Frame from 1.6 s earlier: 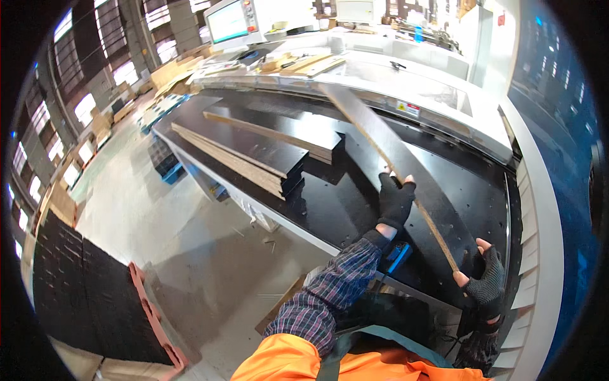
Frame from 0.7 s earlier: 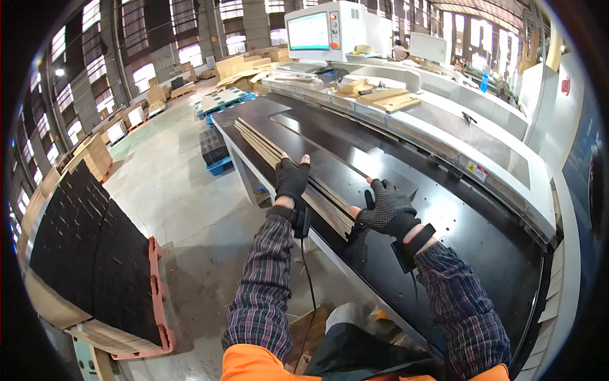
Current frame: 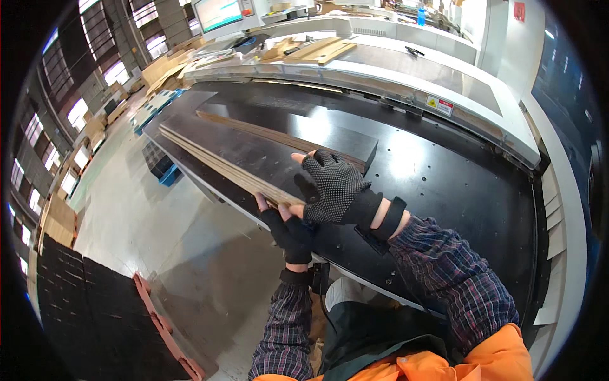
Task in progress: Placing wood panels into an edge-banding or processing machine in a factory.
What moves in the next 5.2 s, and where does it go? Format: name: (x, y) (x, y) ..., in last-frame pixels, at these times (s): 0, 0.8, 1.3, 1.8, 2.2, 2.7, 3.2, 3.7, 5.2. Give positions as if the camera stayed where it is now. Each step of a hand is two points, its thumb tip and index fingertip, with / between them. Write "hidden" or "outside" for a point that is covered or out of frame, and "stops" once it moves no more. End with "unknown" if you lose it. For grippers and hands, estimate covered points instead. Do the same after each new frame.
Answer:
long black laminated wood panel: (245, 164) (270, 156) stops
long black laminated wood panel: (290, 129) (361, 153) (407, 172) (419, 178) (412, 190) (432, 167) (445, 162) (465, 170) (446, 133)
left hand: (279, 207)/(257, 194) (340, 253)/(321, 218) (379, 169)/(381, 171) (374, 168)/(382, 165) (371, 163)/(400, 152) (396, 162)/(401, 163) (444, 177)/(444, 184) (408, 160)/(406, 153) (453, 166)/(452, 153)
right hand: (298, 202)/(302, 153) (430, 207)/(437, 169) (468, 240)/(482, 196) (485, 239)/(486, 228) (463, 284)/(467, 279) (511, 223)/(511, 211) (497, 219)/(504, 205) (480, 188)/(484, 183) (471, 147)/(471, 144)

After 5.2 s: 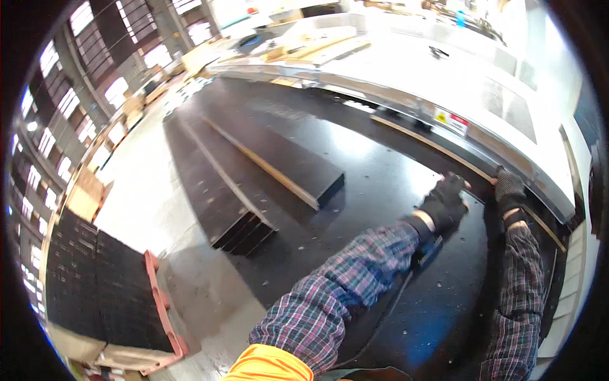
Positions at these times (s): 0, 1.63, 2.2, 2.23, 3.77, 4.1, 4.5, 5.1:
long black laminated wood panel: (471, 155) (476, 151) (536, 204) stops
left hand: (465, 205)/(467, 187) (456, 279)/(461, 260) (461, 274)/(468, 253) (461, 275)/(467, 256) (447, 267)/(450, 259) (444, 266)/(448, 256) (444, 267)/(448, 257) (450, 268)/(452, 258)
right hand: (499, 179)/(500, 174) (502, 178)/(508, 172) (454, 295)/(456, 277) (454, 294)/(456, 277) (442, 288)/(439, 267) (442, 288)/(439, 268) (443, 291)/(440, 271) (446, 290)/(447, 265)

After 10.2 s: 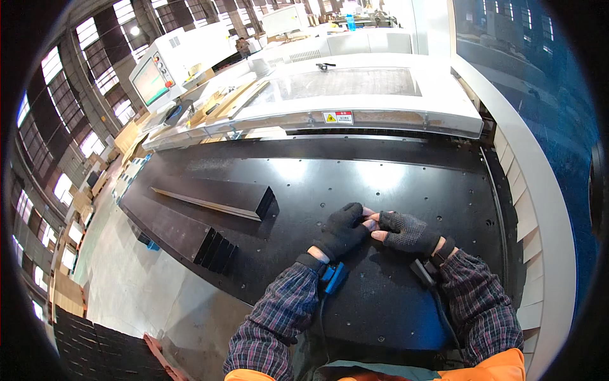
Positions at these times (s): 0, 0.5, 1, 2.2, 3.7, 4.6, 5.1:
long black laminated wood panel: (483, 148) (483, 148) (483, 148) (483, 148) (483, 148) (341, 138) (326, 183)
left hand: (371, 222)/(371, 216) (374, 221)/(369, 217) (375, 220)/(371, 216) (368, 223)/(366, 217) (369, 223)/(367, 217) (373, 223)/(374, 216) (342, 201)/(330, 187)
right hand: (375, 235)/(369, 223) (377, 235)/(370, 222) (378, 232)/(370, 220) (374, 235)/(365, 224) (373, 236)/(367, 224) (400, 156)/(409, 138) (391, 231)/(402, 191)

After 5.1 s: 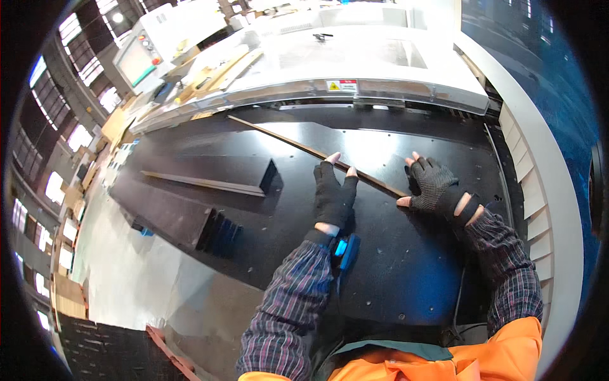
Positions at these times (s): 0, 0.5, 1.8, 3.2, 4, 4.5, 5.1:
long black laminated wood panel: (338, 152) (340, 198) (148, 228) (176, 208) stops
long black laminated wood panel: (211, 172) (211, 172) hidden (332, 169) (328, 156) (345, 149) (365, 146)
left hand: (352, 172)/(339, 158) (351, 204)/(336, 199) (253, 322)/(248, 313) (338, 252)/(338, 232) (352, 232)/(352, 215) (367, 181)/(365, 164) (365, 190)/(364, 177)
right hand: (403, 203)/(412, 162) (419, 278)/(432, 223) (188, 227)/(189, 183) (448, 199)/(445, 154) (394, 178)/(387, 150) (426, 181)/(411, 135) (415, 169)/(414, 153)

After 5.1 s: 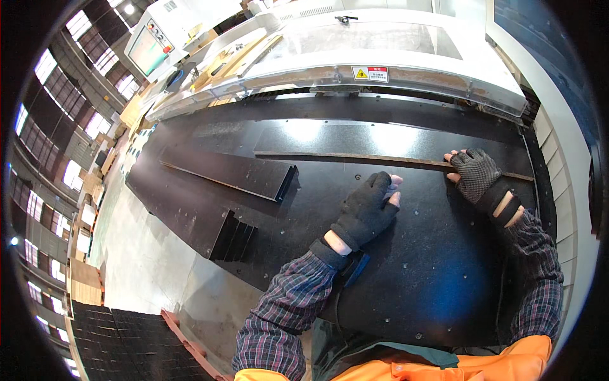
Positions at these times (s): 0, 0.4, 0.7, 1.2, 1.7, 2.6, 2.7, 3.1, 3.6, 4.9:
long black laminated wood panel: (400, 145) (423, 140) (450, 123) (445, 104) (429, 104) (424, 92) (421, 93) (423, 91) (436, 105) hidden
left hand: (398, 196)/(397, 181) (371, 180)/(369, 162) (372, 152)/(370, 139) (380, 127)/(377, 118) (397, 121)/(394, 108) (423, 224)/(426, 202) (421, 224)/(425, 202) (422, 220)/(424, 202) (405, 215)/(408, 202) (228, 243)/(215, 249)
right hand: (450, 173)/(451, 155) (438, 151)/(447, 152) (464, 136)/(468, 131) (467, 114)/(470, 113) (427, 115)/(429, 110) (439, 97)/(437, 92) (436, 97)/(435, 92) (440, 95)/(439, 90) (424, 181)/(424, 163) (405, 218)/(405, 204)

